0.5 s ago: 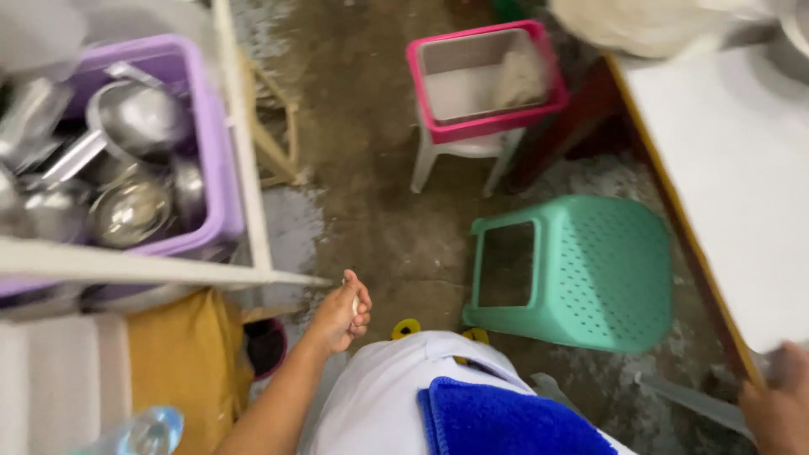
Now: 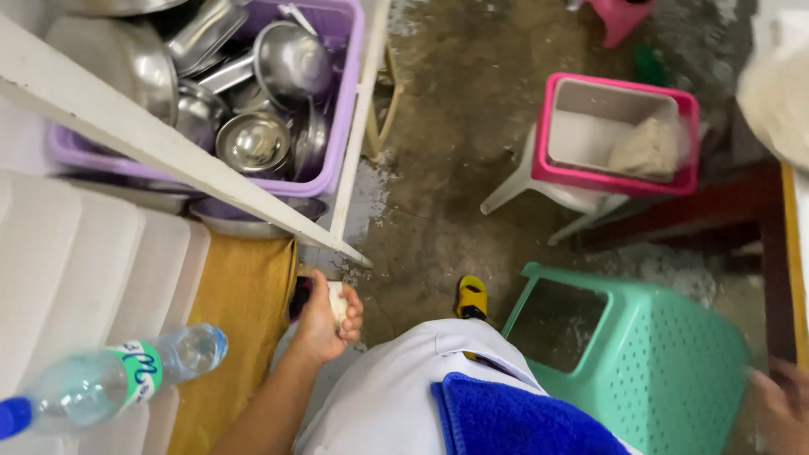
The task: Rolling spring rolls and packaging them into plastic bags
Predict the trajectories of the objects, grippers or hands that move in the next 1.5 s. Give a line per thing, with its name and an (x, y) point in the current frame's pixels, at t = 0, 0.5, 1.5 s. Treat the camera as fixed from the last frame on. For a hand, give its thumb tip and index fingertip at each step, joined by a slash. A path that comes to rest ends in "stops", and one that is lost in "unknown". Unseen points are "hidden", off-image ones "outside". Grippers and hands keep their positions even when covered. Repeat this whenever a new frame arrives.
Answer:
small white wad of wrapper scrap: (336, 302) (377, 277) (350, 53)
left hand: (316, 268)/(344, 299) (381, 251)/(382, 248) (350, 31)/(351, 27)
right hand: (718, 343)/(745, 333) (539, 220)/(522, 200) (447, 4)/(433, 7)

